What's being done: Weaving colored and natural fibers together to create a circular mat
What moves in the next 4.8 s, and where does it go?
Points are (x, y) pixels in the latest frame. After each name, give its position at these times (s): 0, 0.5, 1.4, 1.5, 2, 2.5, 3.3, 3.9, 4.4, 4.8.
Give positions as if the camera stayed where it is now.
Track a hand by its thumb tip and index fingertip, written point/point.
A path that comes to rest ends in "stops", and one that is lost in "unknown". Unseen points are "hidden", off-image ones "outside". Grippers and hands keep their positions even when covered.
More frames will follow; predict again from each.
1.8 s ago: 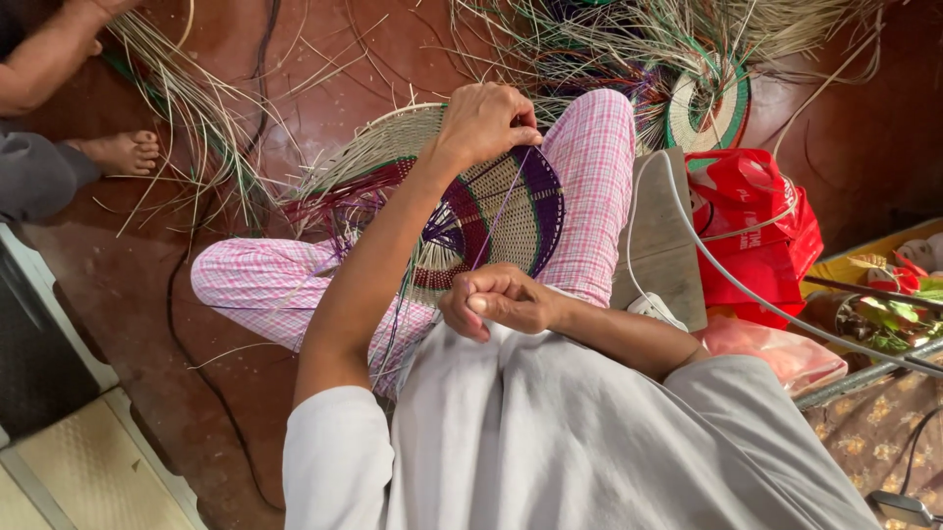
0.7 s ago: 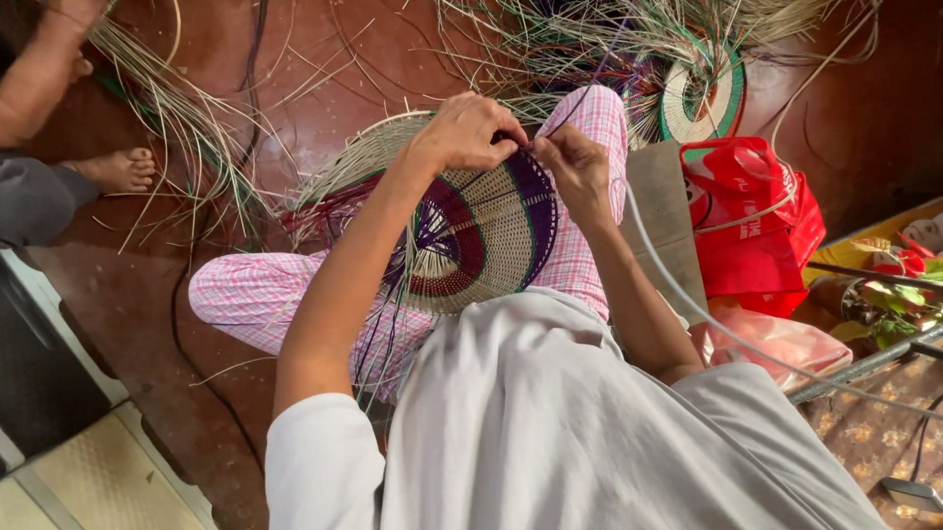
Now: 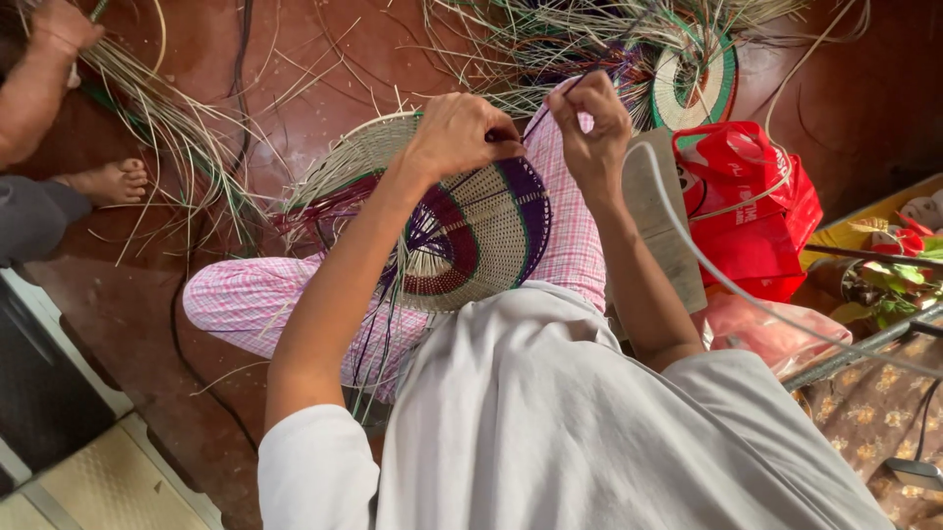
right hand: (552, 99)/(561, 115) (562, 97)/(560, 103) (669, 43)/(656, 45) (643, 63)/(638, 63) (534, 126)/(535, 131) (529, 123)/(533, 130) (527, 144)/(534, 147) (521, 185)/(535, 167) (541, 114)/(543, 116) (569, 67)/(572, 70)

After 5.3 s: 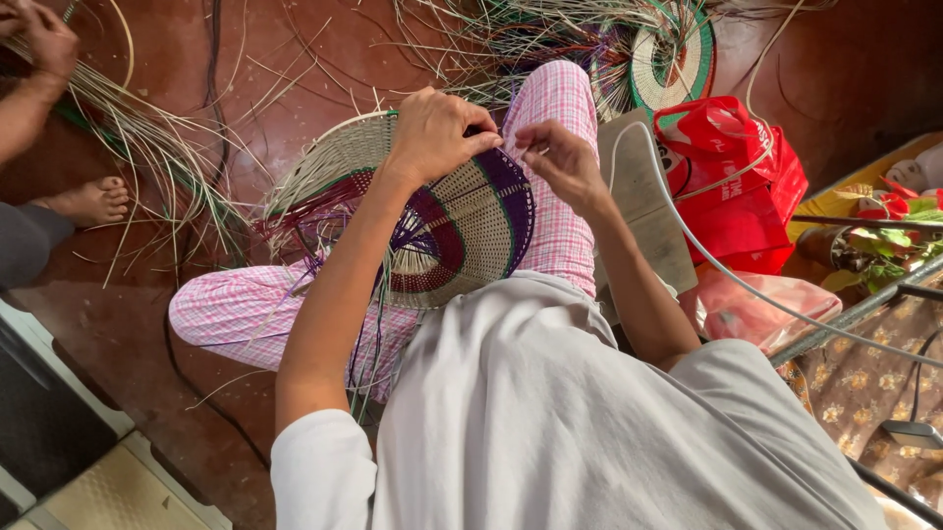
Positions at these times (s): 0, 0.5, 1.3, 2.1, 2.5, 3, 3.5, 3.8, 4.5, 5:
left hand: (503, 139)/(495, 135) (504, 140)/(496, 136) (510, 136)/(493, 143) (508, 141)/(503, 141) (506, 146)/(501, 147) (506, 149)/(504, 150) (527, 192)/(532, 133) (501, 199)/(517, 150) (491, 184)/(496, 165) (493, 185)/(493, 169)
right hand: (526, 159)/(517, 140) (507, 140)/(508, 139) (503, 90)/(502, 84) (552, 129)/(532, 75) (527, 133)/(517, 128) (531, 107)/(527, 99) (462, 62)/(467, 73) (433, 78)/(439, 90) (476, 152)/(465, 159) (478, 140)/(470, 111)

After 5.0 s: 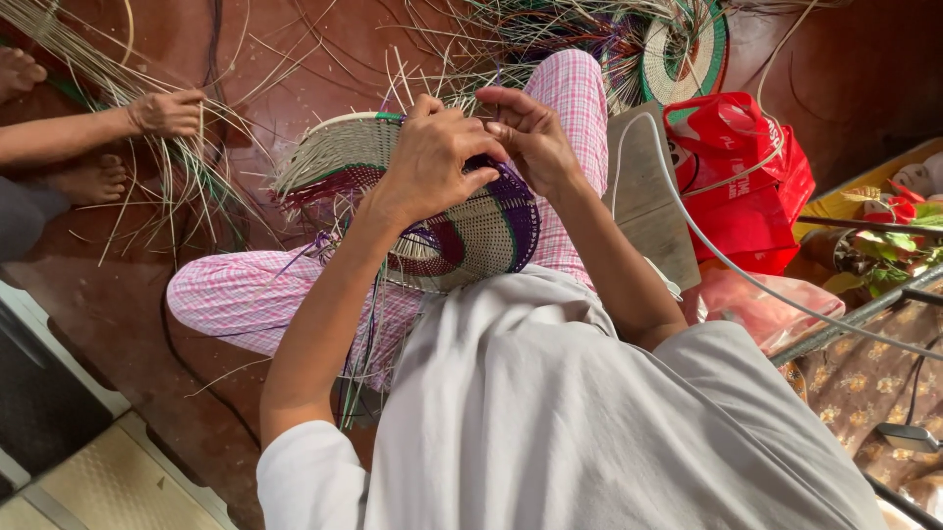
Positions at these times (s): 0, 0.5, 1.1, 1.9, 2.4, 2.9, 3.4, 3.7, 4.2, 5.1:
unfinished round woven mat with purple rim: (418, 203) (424, 198) (430, 183) (401, 107) (434, 163) (438, 205) (426, 207) (434, 198) (424, 201) (418, 205)
left hand: (502, 174)/(503, 156) (512, 152)/(516, 137) (540, 205)/(548, 153) (310, 174)/(300, 159) (326, 206)/(330, 216) (348, 248)/(341, 216) (281, 194)/(288, 176) (201, 255)/(189, 243) (250, 216)/(241, 203) (328, 148)/(328, 143)
right hand: (488, 127)/(482, 96) (490, 120)/(484, 73) (476, 92)/(460, 83) (534, 125)/(527, 116) (528, 55)/(526, 32) (488, 89)/(486, 53) (464, 90)/(454, 65) (484, 89)/(477, 63) (463, 92)/(460, 62) (489, 68)/(493, 30)

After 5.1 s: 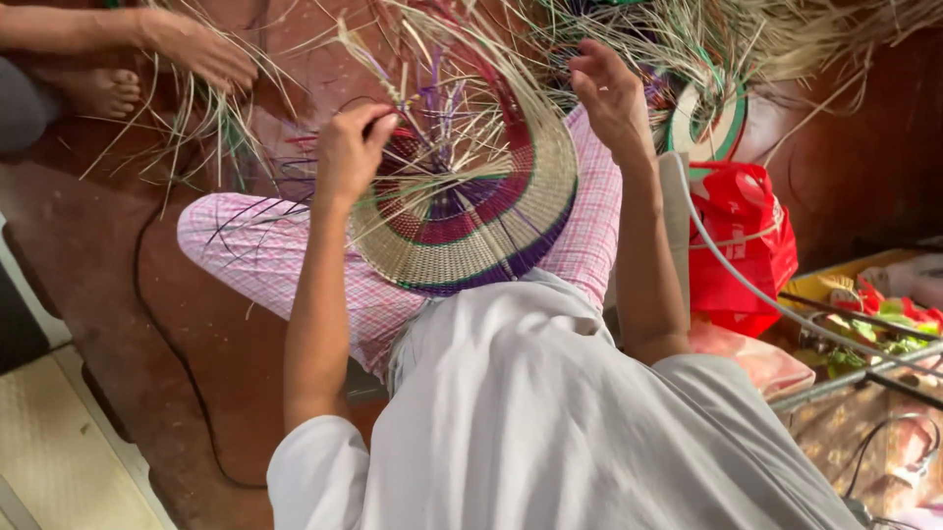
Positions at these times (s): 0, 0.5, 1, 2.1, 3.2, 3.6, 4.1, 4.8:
unfinished round woven mat with purple rim: (464, 191) (459, 200) (456, 202) (459, 198) (463, 141) (421, 187) (416, 187) (430, 203)
left hand: (396, 114)/(393, 110) (365, 114)/(356, 97) (477, 177)/(470, 170) (439, 147)/(435, 134) (372, 109)/(370, 110) (336, 135)/(323, 136) (430, 170)/(423, 174) (424, 198)/(417, 199)
right hand: (571, 78)/(579, 47) (558, 135)/(546, 114) (564, 137)/(554, 116) (560, 139)/(550, 115) (551, 95)/(538, 79) (493, 125)/(476, 116) (454, 204)/(448, 202) (471, 235)/(470, 232)

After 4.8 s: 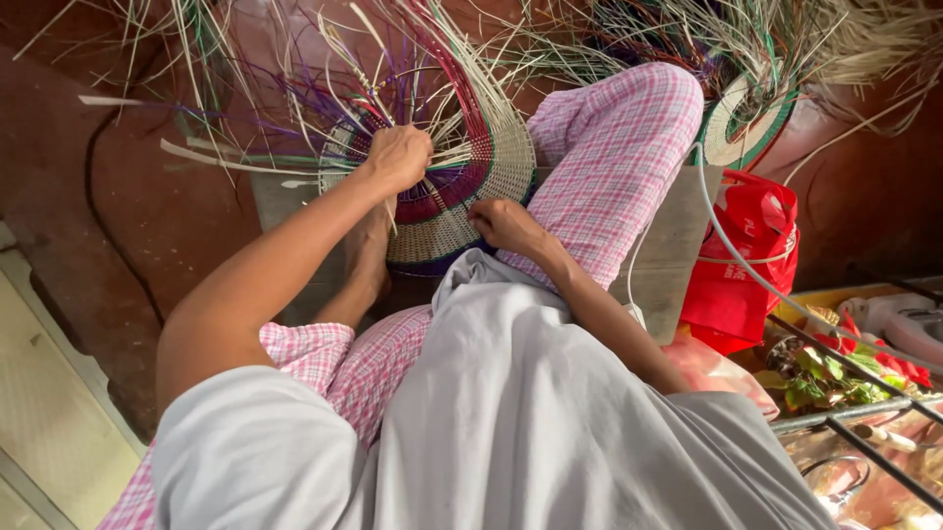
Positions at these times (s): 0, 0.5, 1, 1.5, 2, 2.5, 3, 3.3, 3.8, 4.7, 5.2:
unfinished round woven mat with purple rim: (432, 174) (427, 172) (436, 174) (429, 172) (429, 173) (420, 167) (427, 172) (446, 170) (445, 167) (419, 147) (421, 148)
left hand: (425, 163)/(418, 162) (344, 170)/(342, 165) (430, 141)/(411, 144) (372, 88)/(346, 109) (361, 98)/(361, 119) (353, 108)/(313, 138) (417, 125)/(391, 132) (459, 149)/(449, 151) (455, 141)/(447, 142) (422, 119)/(419, 128) (421, 119)/(419, 130)
right hand: (472, 224)/(471, 220) (467, 224)/(469, 221) (470, 218)/(476, 224) (538, 129)/(534, 139) (392, 33)/(405, 51) outside (516, 140)/(506, 118) (533, 138)/(528, 108) (480, 160)/(470, 149) (441, 128)/(445, 127) (510, 110)/(512, 109)

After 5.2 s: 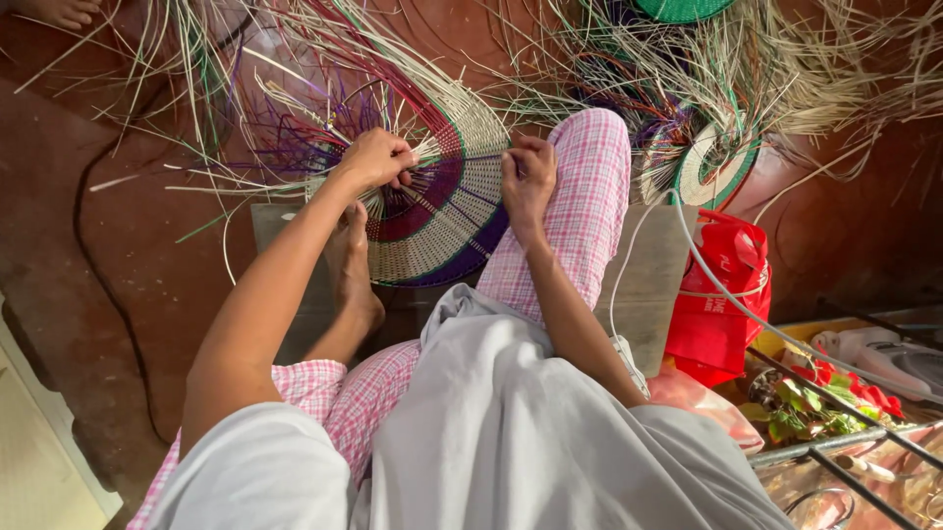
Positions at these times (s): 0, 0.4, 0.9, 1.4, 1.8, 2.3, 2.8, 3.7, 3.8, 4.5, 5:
unfinished round woven mat with purple rim: (417, 188) (437, 169) (555, 172) (525, 227) (503, 237) (463, 264) (480, 292) (494, 274) (496, 273) stops
left hand: (418, 162)/(415, 171) (390, 105)/(383, 118) (483, 137)/(471, 158) (466, 221)/(462, 227) (428, 247)/(429, 246) (408, 278)/(412, 281) (576, 222)/(580, 175) (557, 186)/(562, 177) (557, 185)/(562, 173) (574, 186)/(563, 179) (576, 187)/(568, 182)
right hand: (501, 155)/(503, 154) (535, 130)/(536, 123) (678, 68)/(678, 69) (628, 139)/(631, 134) (603, 149)/(604, 147) (518, 179)/(519, 183) (566, 193)/(565, 195) (660, 93)/(646, 90) (707, 71)/(689, 70) (634, 119)/(618, 113) (600, 133)/(584, 129)

